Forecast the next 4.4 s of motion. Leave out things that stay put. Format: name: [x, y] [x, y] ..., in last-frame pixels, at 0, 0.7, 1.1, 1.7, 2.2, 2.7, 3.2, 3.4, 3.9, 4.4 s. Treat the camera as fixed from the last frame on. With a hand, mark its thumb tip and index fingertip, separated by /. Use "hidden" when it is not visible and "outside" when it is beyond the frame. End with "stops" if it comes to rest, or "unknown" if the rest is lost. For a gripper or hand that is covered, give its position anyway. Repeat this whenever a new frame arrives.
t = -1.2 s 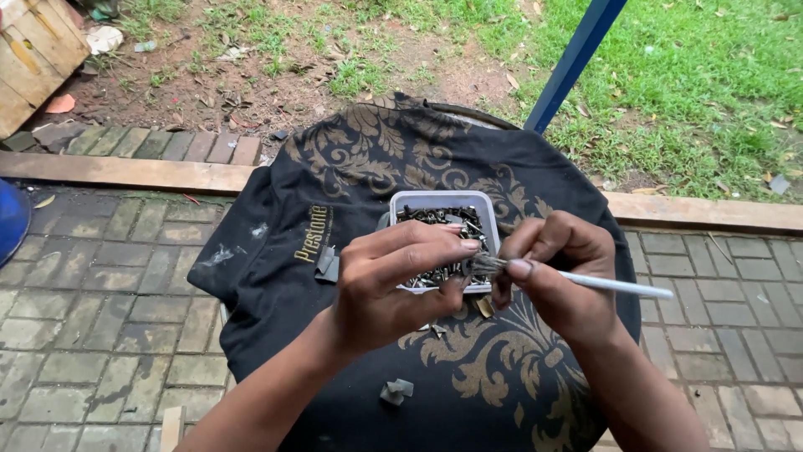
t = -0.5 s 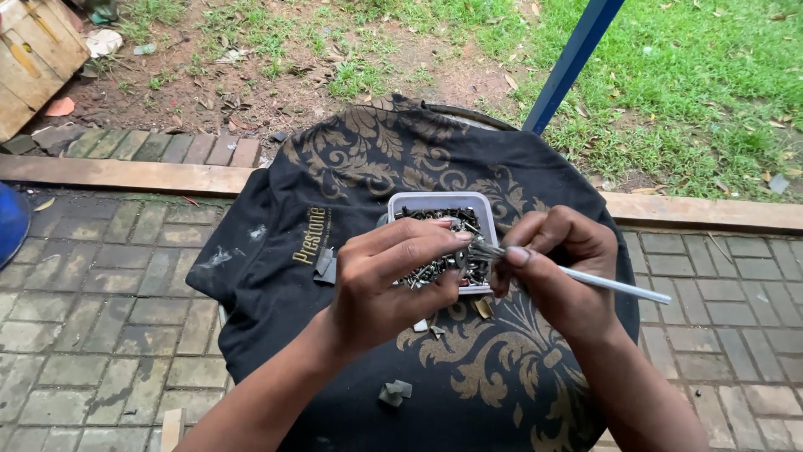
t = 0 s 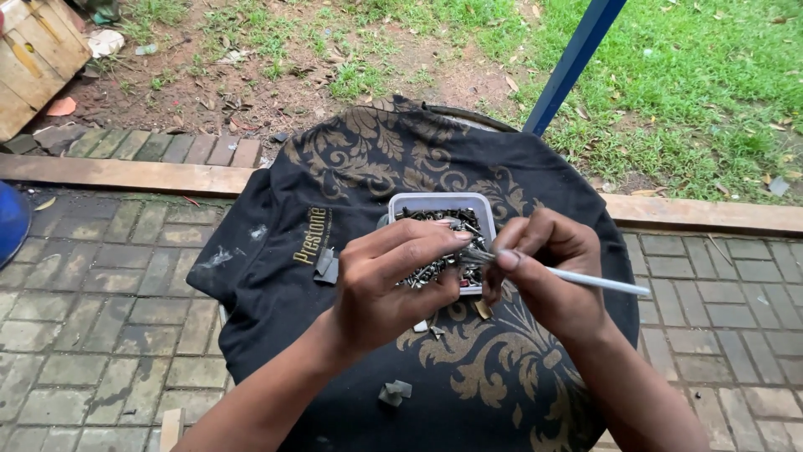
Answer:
gray metal washer: [458, 256] [458, 257] [462, 264] [462, 262] [460, 259] [459, 257] [458, 263] [460, 262] [461, 264] [468, 273]
left hand: [458, 258]/[466, 244] [458, 258]/[464, 249] [461, 261]/[469, 253] [462, 266]/[467, 249] [457, 261]/[466, 245] [459, 257]/[464, 244] [464, 261]/[469, 249] [462, 263]/[466, 253] [465, 266]/[468, 253] [467, 280]/[476, 255]
right hand: [495, 256]/[515, 269] [492, 255]/[507, 274] [499, 250]/[502, 286] [504, 244]/[498, 289] [501, 246]/[497, 292] [509, 239]/[509, 289] [498, 249]/[502, 298] [514, 240]/[514, 287] [506, 254]/[509, 303] [512, 249]/[517, 296]

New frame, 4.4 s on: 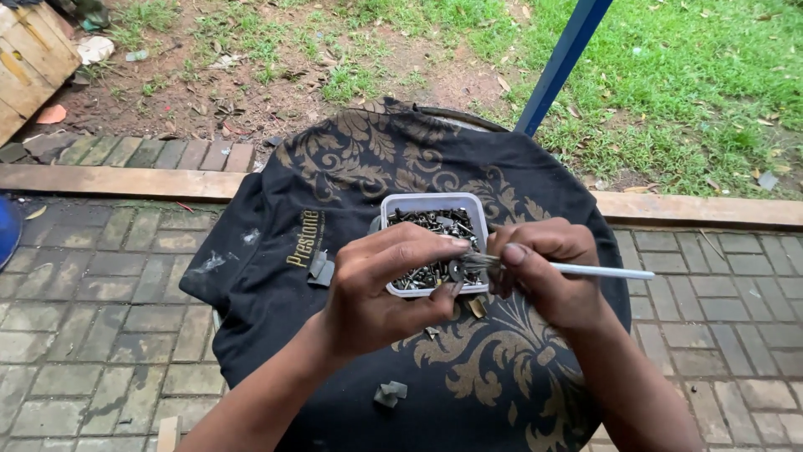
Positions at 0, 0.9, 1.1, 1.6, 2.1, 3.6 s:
white-handled paintbrush: [558, 267] [563, 279] [569, 274] [570, 277] [576, 278] [530, 256]
gray metal washer: [457, 270] [458, 283] [460, 280] [458, 279] [457, 278] [411, 255]
left hand: [456, 277]/[464, 252] [457, 291]/[472, 254] [458, 288]/[474, 254] [456, 289]/[470, 246] [452, 295]/[469, 244] [431, 334]/[435, 326]
right hand: [500, 245]/[506, 292] [497, 268]/[510, 308] [504, 261]/[516, 302] [488, 273]/[519, 313] [497, 265]/[518, 307] [482, 280]/[510, 298]

